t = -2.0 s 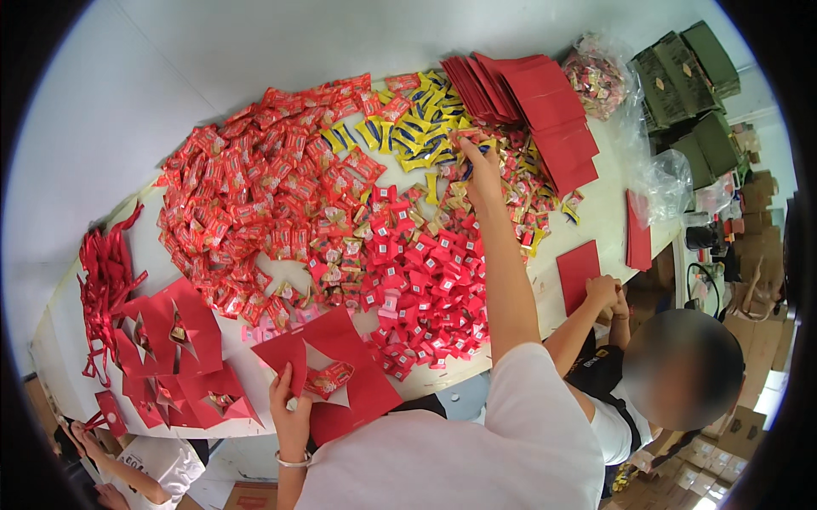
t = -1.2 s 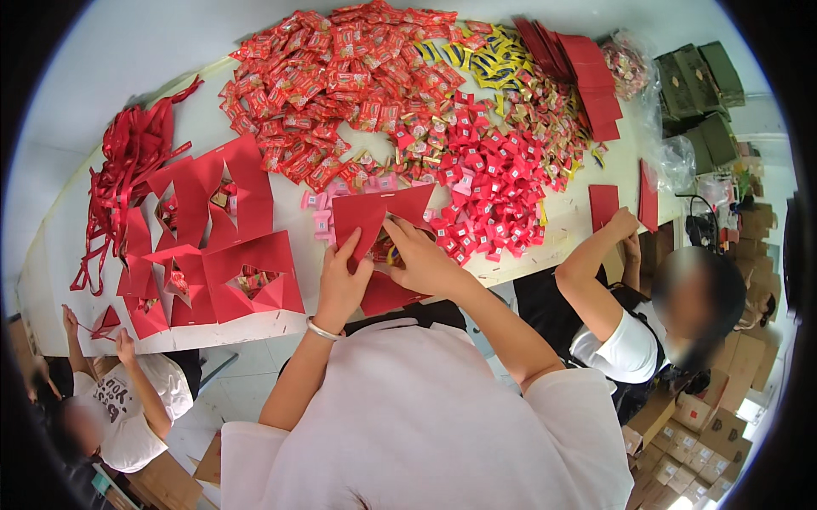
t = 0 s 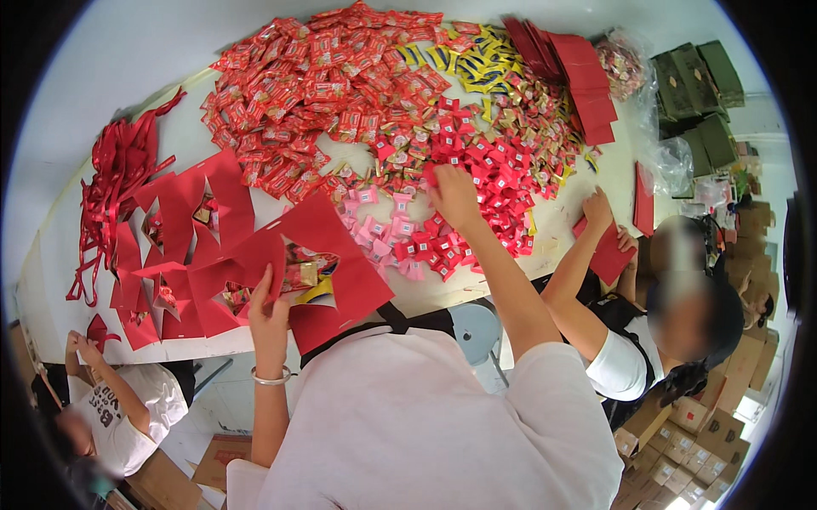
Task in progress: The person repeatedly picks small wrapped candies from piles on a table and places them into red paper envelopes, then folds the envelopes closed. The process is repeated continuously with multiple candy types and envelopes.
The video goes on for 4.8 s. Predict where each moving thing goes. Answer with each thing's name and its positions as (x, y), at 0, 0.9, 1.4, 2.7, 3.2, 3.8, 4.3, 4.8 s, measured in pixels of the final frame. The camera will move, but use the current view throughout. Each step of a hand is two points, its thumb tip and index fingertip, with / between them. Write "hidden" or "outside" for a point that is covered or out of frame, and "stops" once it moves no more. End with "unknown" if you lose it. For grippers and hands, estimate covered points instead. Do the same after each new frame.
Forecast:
red paper envelope: (313, 272) (329, 262) (311, 268) (134, 192) (132, 224) (121, 213) stops
handful of small red and pink candies: (435, 176) (327, 261) (305, 263) hidden hidden hidden hidden hidden
left hand: (282, 300)/(271, 268) (305, 285)/(293, 254) (283, 310)/(263, 276) (105, 209)/(112, 208) (108, 226)/(111, 221) (167, 205)/(165, 191) (375, 255)/(377, 246) (385, 245)/(386, 236)
right hand: (431, 190)/(435, 175) (322, 259)/(321, 240) (299, 292)/(309, 289) (333, 222)/(334, 219) (315, 212)/(318, 209) (452, 183)/(457, 173) (555, 109)/(576, 99) (582, 78)/(581, 79)

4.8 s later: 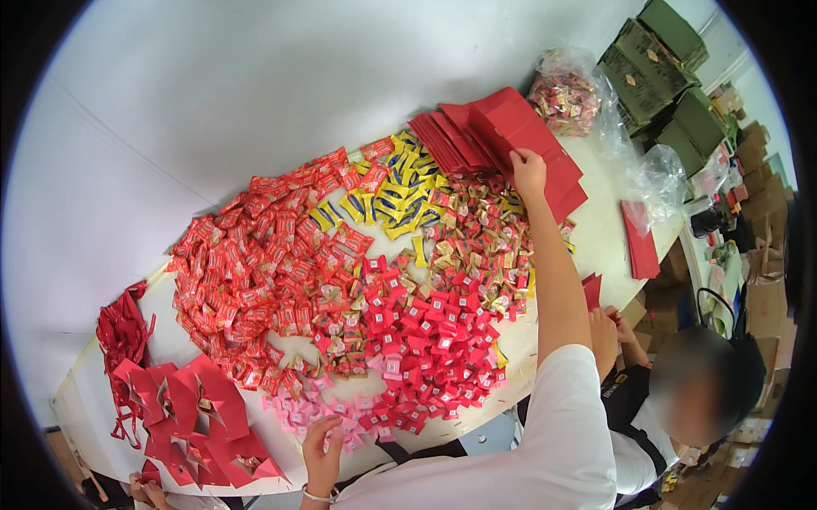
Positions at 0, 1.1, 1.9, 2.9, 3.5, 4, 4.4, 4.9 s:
red paper envelope: (523, 140) (283, 486) (291, 484) (285, 473) (297, 438) (289, 441) (305, 478) (286, 460)
bunch of orange-red candy packets: hidden hidden (250, 396) (263, 370) (277, 405) (304, 445) (312, 496) (309, 470)
left hand: (339, 433)/(340, 424) (287, 475)/(248, 450) (274, 480)/(264, 444) (285, 491)/(266, 467) (294, 458)/(275, 430) (286, 457)/(265, 429) (297, 484)/(289, 457) (294, 469)/(265, 445)
right hand: (512, 152)/(513, 150) (281, 487)/(291, 487) (310, 475)/(321, 475) (283, 384)/(275, 375) (294, 388)/(292, 354) (319, 451)/(299, 427) (341, 488)/(344, 474) (327, 467)/(326, 444)

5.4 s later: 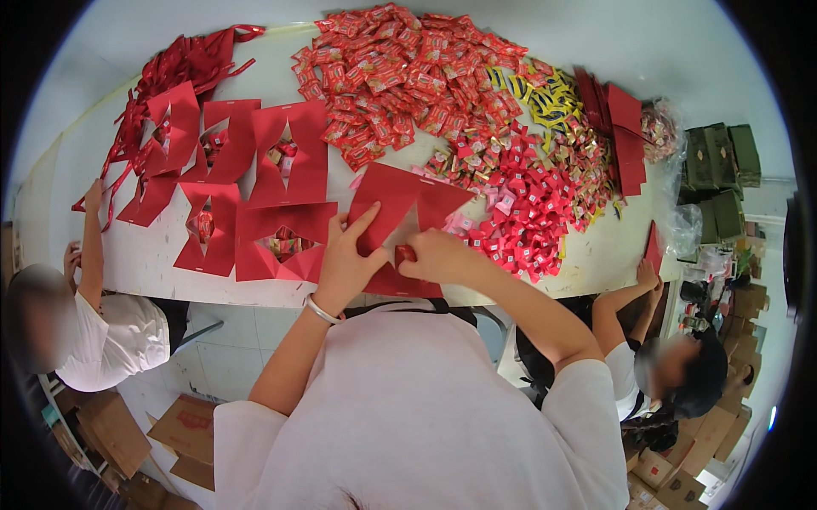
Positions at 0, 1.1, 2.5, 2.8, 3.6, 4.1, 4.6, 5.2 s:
red paper envelope: (403, 232) (393, 228) (453, 233) (453, 230) (458, 227) (465, 209) (451, 216) (446, 244)
bunch of orange-red candy packets: (406, 255) (404, 224) (458, 222) (458, 222) (464, 219) (478, 203) (451, 215) (472, 244)
handful of yellow and gold candies: hidden hidden (525, 121) (566, 130) (547, 138) (552, 165) (466, 217) (441, 242)
left hand: (379, 251)/(374, 204) (375, 247)/(364, 219) (428, 242)/(426, 205) (431, 236)/(426, 202) (438, 235)/(434, 199) (444, 219)/(439, 185) (432, 227)/(419, 200) (415, 253)/(409, 226)
right hand: (406, 268)/(412, 255) (395, 239)/(404, 221) (517, 137)/(520, 124) (563, 129)/(563, 116) (542, 145)/(548, 135) (571, 150)/(556, 144) (465, 229)/(474, 203) (439, 260)/(439, 254)

